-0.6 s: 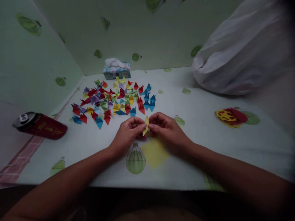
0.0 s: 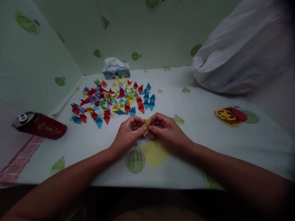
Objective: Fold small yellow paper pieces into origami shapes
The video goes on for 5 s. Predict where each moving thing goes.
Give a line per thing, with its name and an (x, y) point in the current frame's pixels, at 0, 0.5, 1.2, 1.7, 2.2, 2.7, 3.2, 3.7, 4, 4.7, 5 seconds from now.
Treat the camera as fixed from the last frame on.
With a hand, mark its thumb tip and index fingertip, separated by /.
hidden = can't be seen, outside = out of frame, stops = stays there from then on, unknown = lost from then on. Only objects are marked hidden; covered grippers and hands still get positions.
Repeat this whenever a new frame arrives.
left hand: (151, 127)/(144, 125) (150, 127)/(143, 126) (150, 128)/(148, 126) (149, 127)/(144, 125) (144, 124)/(142, 123) (147, 125)/(141, 122) (146, 123)/(144, 127) (146, 124)/(144, 126) (146, 124)/(144, 125) (154, 129)/(147, 127) (153, 130)/(147, 127)
right hand: (146, 128)/(151, 126) (148, 128)/(151, 130) (149, 126)/(152, 126) (147, 127)/(151, 127) (151, 129)/(150, 130) (149, 122)/(152, 125) (146, 125)/(149, 129) (146, 125)/(150, 130) (146, 124)/(150, 129) (150, 120)/(155, 124) (151, 120)/(157, 124)

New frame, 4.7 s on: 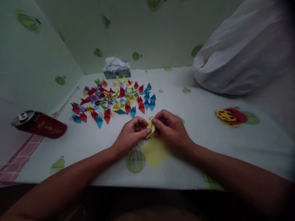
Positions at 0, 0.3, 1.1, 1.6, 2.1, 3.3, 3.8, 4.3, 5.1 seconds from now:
left hand: (154, 129)/(148, 127) (154, 130)/(148, 127) (144, 124)/(146, 126) (148, 126)/(146, 124) (148, 123)/(145, 125) (149, 125)/(148, 128) (150, 124)/(149, 128) (151, 125)/(148, 128) (147, 122)/(144, 127)
right hand: (151, 120)/(156, 124) (152, 120)/(157, 123) (150, 123)/(152, 123) (150, 125)/(150, 128) (149, 125)/(151, 122) (149, 124)/(152, 128) (149, 125)/(150, 123) (150, 124)/(150, 124) (148, 123)/(151, 127)

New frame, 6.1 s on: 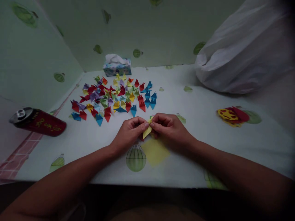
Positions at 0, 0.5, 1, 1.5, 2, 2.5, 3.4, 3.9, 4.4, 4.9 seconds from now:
small yellow folded origami piece: (147, 130) (149, 132) (147, 128) (146, 124) (145, 122) (143, 122) (143, 122) (144, 123) (146, 128) (147, 130)
left hand: (151, 123)/(148, 128) (153, 127)/(149, 131) (149, 122)/(145, 126) (148, 121)/(145, 124) (146, 118)/(142, 122) (144, 117)/(140, 120) (143, 117)/(140, 120) (144, 118)/(140, 120) (148, 122)/(145, 124) (149, 120)/(147, 127)
right hand: (149, 124)/(154, 130) (149, 121)/(155, 130) (145, 126)/(152, 131) (144, 126)/(152, 135) (145, 130)/(154, 134) (144, 129)/(152, 133) (144, 129)/(148, 132) (145, 128)/(150, 135) (146, 125)/(152, 133) (148, 129)/(154, 137)

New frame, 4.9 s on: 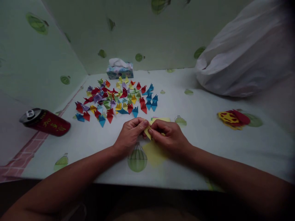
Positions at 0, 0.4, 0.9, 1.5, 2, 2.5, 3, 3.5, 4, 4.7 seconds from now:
small yellow folded origami piece: (148, 131) (151, 125) (152, 127) (152, 128) (150, 125) (148, 127) (151, 132) (151, 132) (152, 133) (154, 129)
left hand: (150, 122)/(148, 128) (149, 124)/(146, 122) (149, 128)/(148, 127) (150, 127)/(151, 127) (153, 125)/(148, 126) (152, 124)/(146, 128) (156, 129)/(151, 132) (157, 132)/(150, 134) (157, 132)/(152, 136) (158, 134)/(150, 138)
right hand: (150, 130)/(155, 138) (154, 126)/(155, 130) (158, 127)/(156, 133) (157, 127)/(156, 133) (150, 128)/(151, 124) (149, 127)/(153, 128) (150, 125)/(154, 128) (150, 127)/(153, 129) (150, 125)/(154, 132) (152, 121)/(159, 128)

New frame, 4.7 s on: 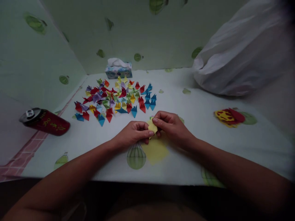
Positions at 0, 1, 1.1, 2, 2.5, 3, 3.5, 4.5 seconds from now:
small yellow folded origami piece: (152, 128) (152, 123) (152, 123) (152, 122) (152, 123) (151, 125) (147, 120) (148, 125)
left hand: (156, 132)/(149, 137) (153, 125)/(147, 130) (152, 125)/(147, 130) (149, 123)/(145, 127) (152, 123)/(147, 129) (155, 130)/(150, 121) (149, 121)/(143, 121) (147, 121)/(146, 127)
right hand: (150, 120)/(157, 126) (154, 115)/(157, 123) (154, 114)/(157, 123) (156, 112)/(160, 121) (154, 115)/(158, 124) (153, 116)/(158, 128) (148, 123)/(153, 124) (149, 121)/(153, 126)

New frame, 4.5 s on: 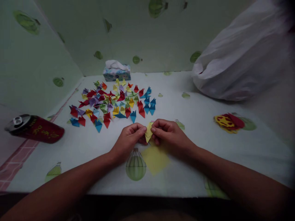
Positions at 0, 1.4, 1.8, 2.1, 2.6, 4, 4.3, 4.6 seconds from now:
right hand: (149, 129)/(154, 134) (149, 130)/(152, 136) (148, 132)/(152, 136) (148, 131)/(153, 137) (149, 133)/(152, 130) (152, 134)/(150, 134) (153, 134)/(150, 137) (154, 135)/(149, 139)

